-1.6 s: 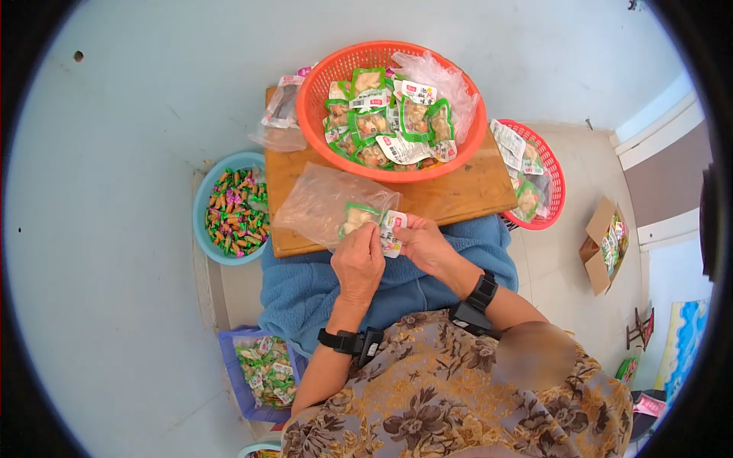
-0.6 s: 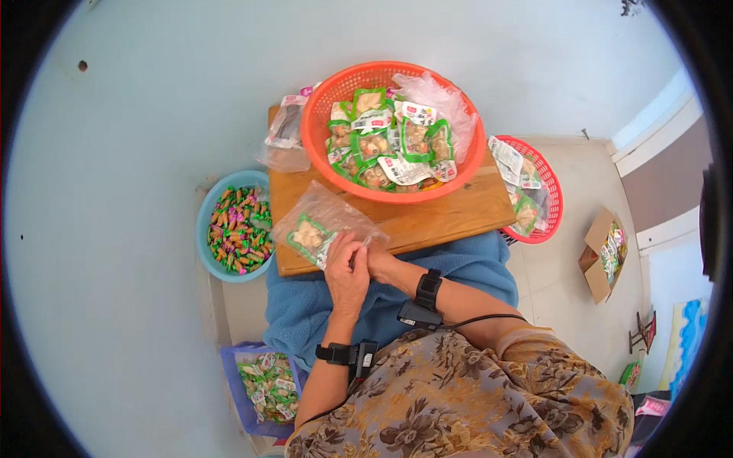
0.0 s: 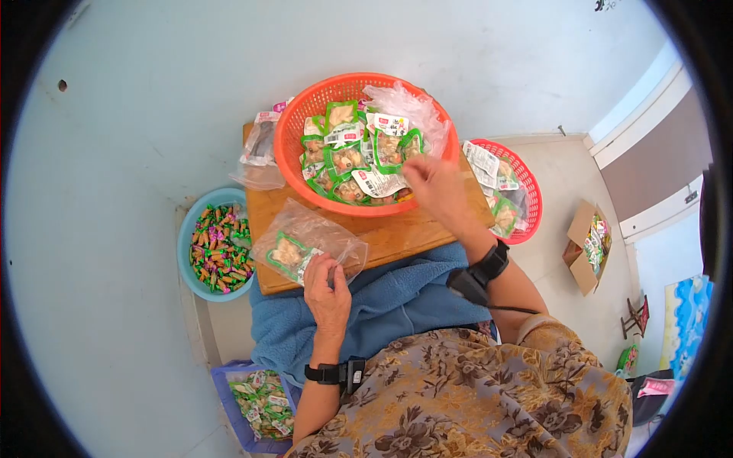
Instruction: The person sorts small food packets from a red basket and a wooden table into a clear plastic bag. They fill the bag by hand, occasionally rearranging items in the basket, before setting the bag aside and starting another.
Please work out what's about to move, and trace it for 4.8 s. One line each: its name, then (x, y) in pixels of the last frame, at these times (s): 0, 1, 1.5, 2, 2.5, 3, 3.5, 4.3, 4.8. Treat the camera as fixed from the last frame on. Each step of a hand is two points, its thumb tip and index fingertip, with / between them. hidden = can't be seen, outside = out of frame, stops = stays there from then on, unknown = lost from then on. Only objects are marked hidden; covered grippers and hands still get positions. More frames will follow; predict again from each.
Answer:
green and white snack packet: (412, 149) (404, 246) (403, 286) (407, 288) (376, 280) (370, 280) (352, 269) (366, 272) (328, 254)
left hand: (339, 269)/(334, 264) (372, 274)/(350, 250) (391, 293)/(386, 284) (356, 285)/(345, 273) (343, 273)/(343, 272) (343, 271)/(344, 259) (348, 276)/(350, 259) (339, 287)/(338, 274) (353, 298)/(356, 287)
right hand: (403, 175)/(405, 178) (425, 212)/(421, 206) (417, 292)/(408, 275) (416, 289)/(407, 285) (385, 281)/(380, 275) (378, 278)/(371, 270) (368, 273)/(360, 263) (384, 271)/(375, 260) (340, 255)/(333, 244)

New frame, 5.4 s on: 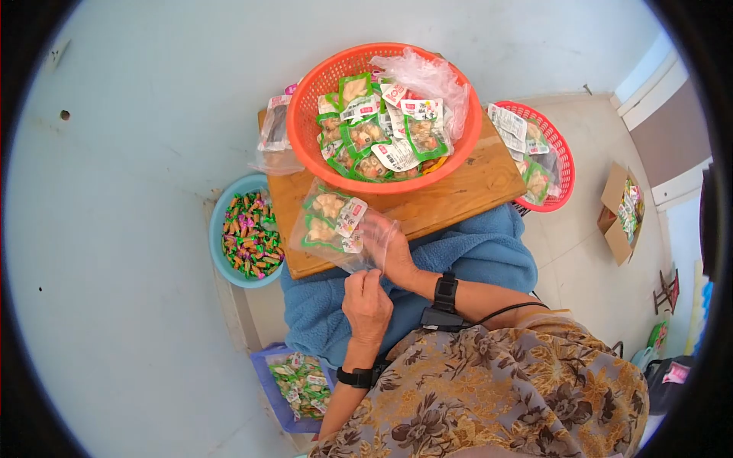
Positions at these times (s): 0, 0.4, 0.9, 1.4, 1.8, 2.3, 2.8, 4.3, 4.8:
green and white snack packet: (425, 127) (425, 127) (425, 127) (425, 127) (425, 127) (419, 128) (417, 141) (422, 134) (423, 263)
left hand: (376, 280)/(378, 272) (379, 278)/(380, 269) (385, 276)/(387, 268) (383, 277)/(385, 267) (377, 272)/(379, 263) (383, 270)/(380, 259) (388, 266)/(382, 254) (384, 261)/(382, 256) (382, 258)/(379, 250)
right hand: (363, 237)/(362, 218) (357, 263)/(349, 250) (361, 270)/(341, 254) (367, 263)/(355, 239) (396, 266)/(386, 257) (430, 131)/(422, 102) (423, 131)/(418, 111) (445, 142)/(444, 132) (435, 253)/(432, 250)

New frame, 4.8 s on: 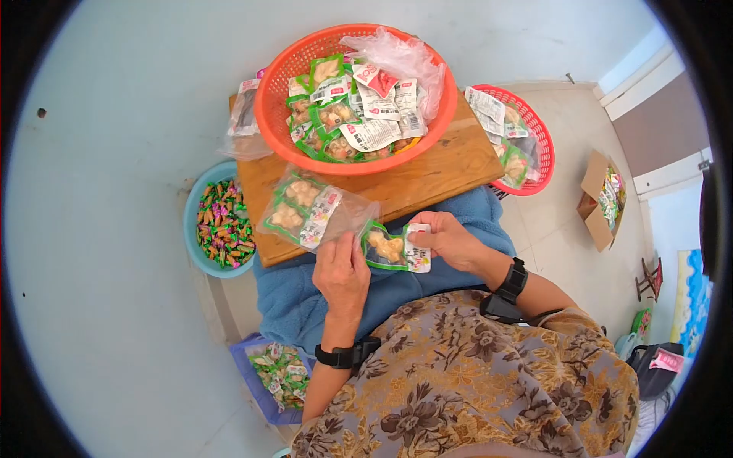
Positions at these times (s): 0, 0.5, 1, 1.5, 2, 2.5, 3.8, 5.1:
green and white snack packet: (396, 247) (330, 229) (294, 226) (286, 224) (286, 221) (289, 220) (293, 221) (285, 217)
green and white snack packet: (342, 149) (342, 149) (342, 149) (342, 149) (342, 149) (340, 148) (351, 119) (335, 219)
left hand: (353, 242)/(349, 234) (358, 245)/(352, 232) (355, 249)/(352, 238) (335, 244)/(333, 236) (327, 241)/(324, 234) (331, 244)/(329, 236) (344, 248)/(342, 240) (343, 242)/(341, 227)
right hand: (408, 236)/(406, 234) (343, 225)/(330, 215) (307, 223)/(303, 215) (313, 227)/(314, 227) (331, 242)/(316, 230) (349, 156)/(338, 151) (359, 93)/(345, 103) (350, 234)/(339, 217)

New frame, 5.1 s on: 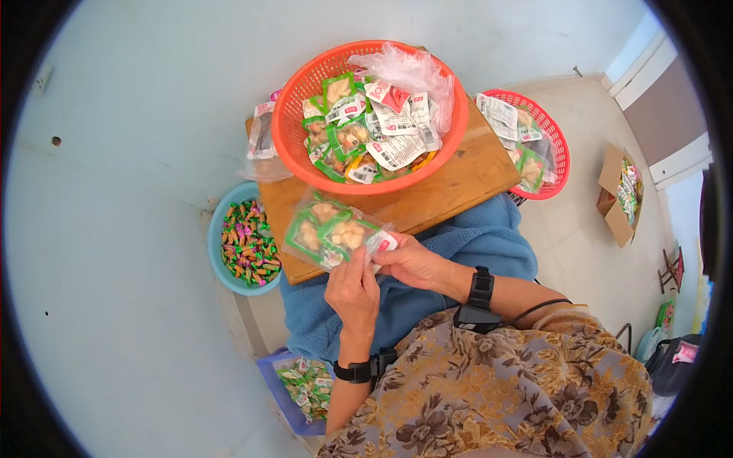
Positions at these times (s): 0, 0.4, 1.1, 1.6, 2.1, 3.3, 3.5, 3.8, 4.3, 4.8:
clear zip plastic bag: (337, 232) (336, 231) (343, 231) (343, 231) (339, 229) (343, 232) (342, 233) (342, 232) (333, 229) (340, 265)
green and white snack packet: (357, 237) (329, 224) (333, 213) (331, 213) (331, 209) (330, 210) (329, 211) (331, 212) (327, 210) (370, 246)
left hand: (366, 260)/(363, 246) (368, 262)/(365, 250) (355, 259)/(352, 242) (339, 242)/(330, 225) (336, 238)/(333, 220) (339, 247)/(341, 218) (338, 248)/(341, 219) (333, 269)/(332, 240) (351, 274)/(347, 262) (278, 280)/(274, 270)
right hand: (373, 252)/(361, 236) (347, 223)/(336, 218) (343, 228)/(337, 213) (345, 240)/(338, 227) (346, 221)/(336, 217) (394, 221)/(392, 205) (395, 216)/(395, 207) (396, 211)/(395, 206) (390, 218)/(380, 211) (370, 214)/(373, 207)

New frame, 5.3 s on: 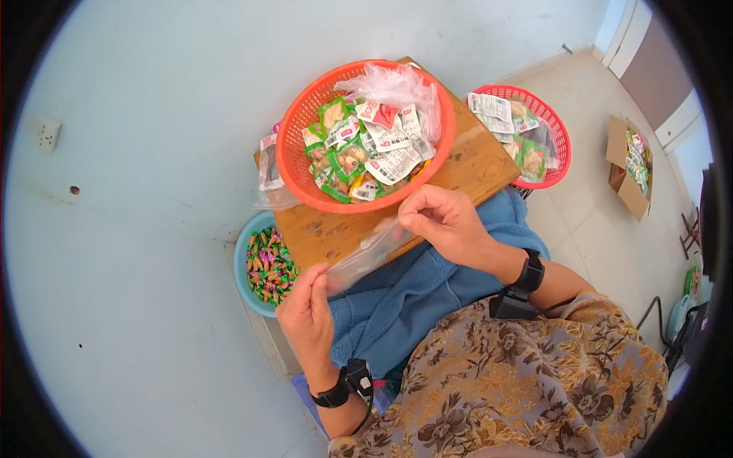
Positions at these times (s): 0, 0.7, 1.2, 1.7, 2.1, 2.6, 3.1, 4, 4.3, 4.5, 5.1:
clear zip plastic bag: (364, 254) (382, 236) (387, 235) (387, 237) (389, 238) (381, 242) (374, 244) (365, 251) (365, 249) (363, 248) (368, 258)
left hand: (321, 274)/(322, 265) (379, 254)/(366, 236) (377, 250)/(366, 238) (376, 248)/(367, 239) (375, 247)/(370, 245) (360, 253)/(355, 250) (328, 269)/(321, 269) (311, 274)/(306, 277) (319, 276)/(312, 275) (335, 270)/(326, 259) (325, 274)/(333, 268)
right hand: (403, 218)/(405, 221) (398, 214)/(400, 216) (403, 216)/(403, 218) (401, 217)/(402, 220) (400, 226)/(400, 219) (395, 227)/(396, 226) (396, 219)/(399, 217) (387, 219)/(388, 222) (384, 218)/(385, 220) (382, 218)/(384, 220) (402, 252)/(392, 237)

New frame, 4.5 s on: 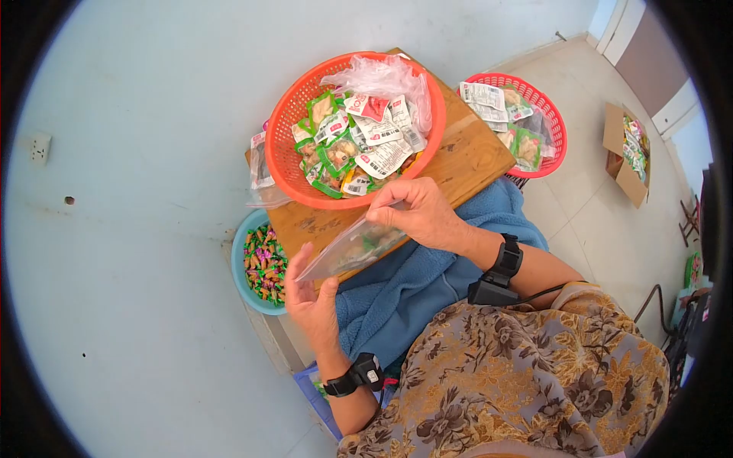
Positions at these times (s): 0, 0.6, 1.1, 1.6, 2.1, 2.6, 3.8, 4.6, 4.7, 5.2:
clear zip plastic bag: (353, 246) (359, 255) (361, 251) (377, 256) (387, 252) (386, 254) (537, 114) (504, 128) (502, 129) (493, 132)
left hand: (325, 269)/(316, 258) (316, 272)/(325, 267) (320, 257)/(329, 261) (333, 259)/(333, 260) (395, 278)/(383, 251) (380, 273)/(379, 253) (442, 266)/(440, 253) (443, 264)/(441, 260) (445, 264)/(443, 261) (444, 271)/(439, 266)
right hand: (370, 216)/(372, 217) (393, 248)/(383, 233) (395, 242)/(396, 254) (402, 244)/(414, 247) (403, 241)/(408, 244) (412, 269)/(389, 241) (557, 117)/(549, 112) (511, 118)/(504, 121) (508, 122)/(505, 128) (508, 128)/(512, 134)

